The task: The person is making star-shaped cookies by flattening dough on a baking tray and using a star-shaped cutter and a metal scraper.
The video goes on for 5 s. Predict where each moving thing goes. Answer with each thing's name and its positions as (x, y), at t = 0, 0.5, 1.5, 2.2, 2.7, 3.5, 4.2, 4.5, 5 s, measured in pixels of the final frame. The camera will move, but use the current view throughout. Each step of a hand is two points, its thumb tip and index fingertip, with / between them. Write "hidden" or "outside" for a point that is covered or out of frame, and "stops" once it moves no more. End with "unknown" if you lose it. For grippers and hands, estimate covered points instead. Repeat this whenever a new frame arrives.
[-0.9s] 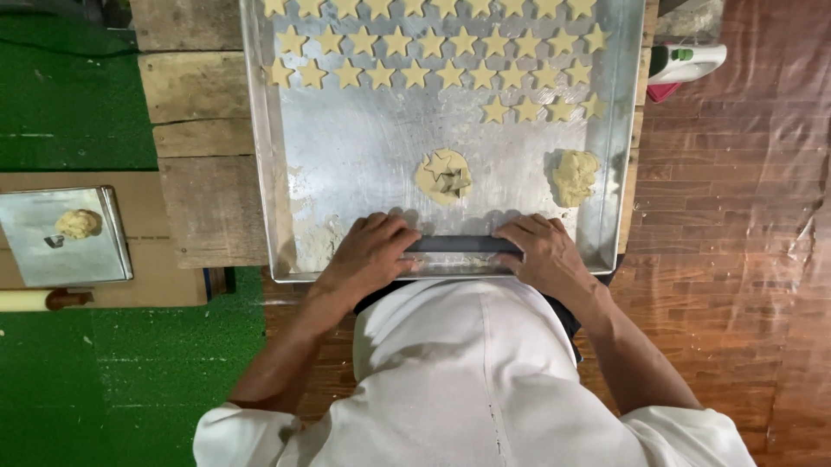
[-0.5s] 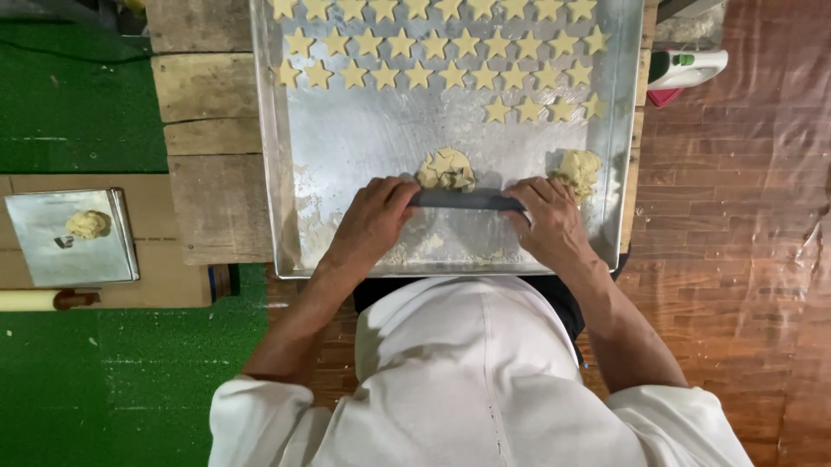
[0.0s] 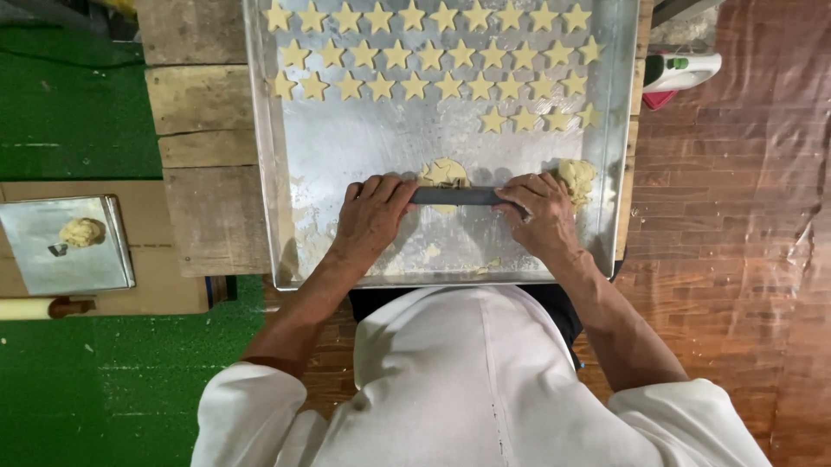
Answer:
dark gray rolling rod: (457, 196) (456, 184) (451, 191) (458, 223) (462, 248) stops
left hand: (416, 204)/(413, 185) (419, 190)/(397, 186) (419, 189)/(393, 177) (414, 216)/(405, 200) (413, 175)/(417, 164) stops
right hand: (497, 202)/(498, 195) (512, 183)/(499, 181) (498, 184)/(495, 179) (494, 218)/(492, 207) (449, 156)/(444, 151) (468, 160)/(464, 158) (475, 193)/(466, 186) (466, 195)/(462, 195) (475, 203)/(471, 202)

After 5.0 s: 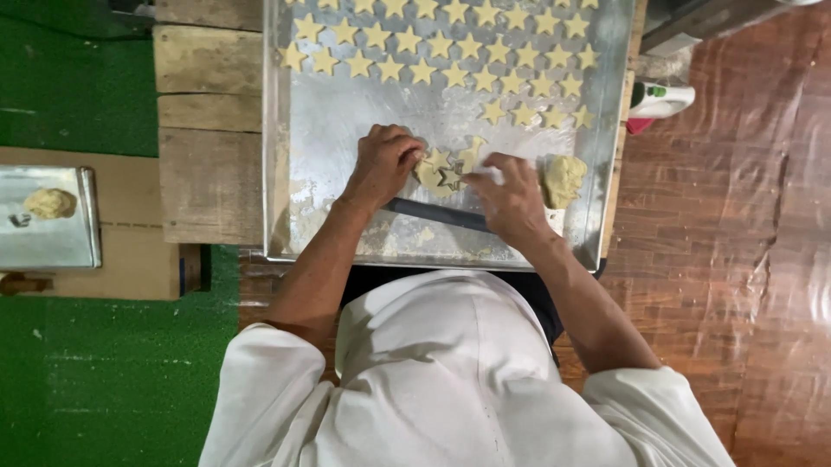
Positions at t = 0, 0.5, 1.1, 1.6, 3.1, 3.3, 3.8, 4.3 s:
metal star cookie cutter: (452, 176) (506, 193) hidden hidden (509, 202) (509, 202) (509, 202) hidden
flattened dough piece: (440, 175) (440, 176) (442, 176) (441, 181) (451, 198) stops
left hand: (420, 153)/(420, 151) (419, 158)/(418, 154) (411, 175)/(415, 174) (419, 172)/(419, 172) (397, 177)/(401, 166) (414, 170)/(418, 159) (426, 155)/(419, 159) (424, 156)/(420, 161)
right hand: (474, 186)/(470, 185) (521, 197)/(515, 196) (476, 163)/(478, 157) (481, 207)/(466, 200) (506, 204)/(500, 203) (501, 215)/(494, 214) (513, 240)/(506, 235) (452, 163)/(448, 142)

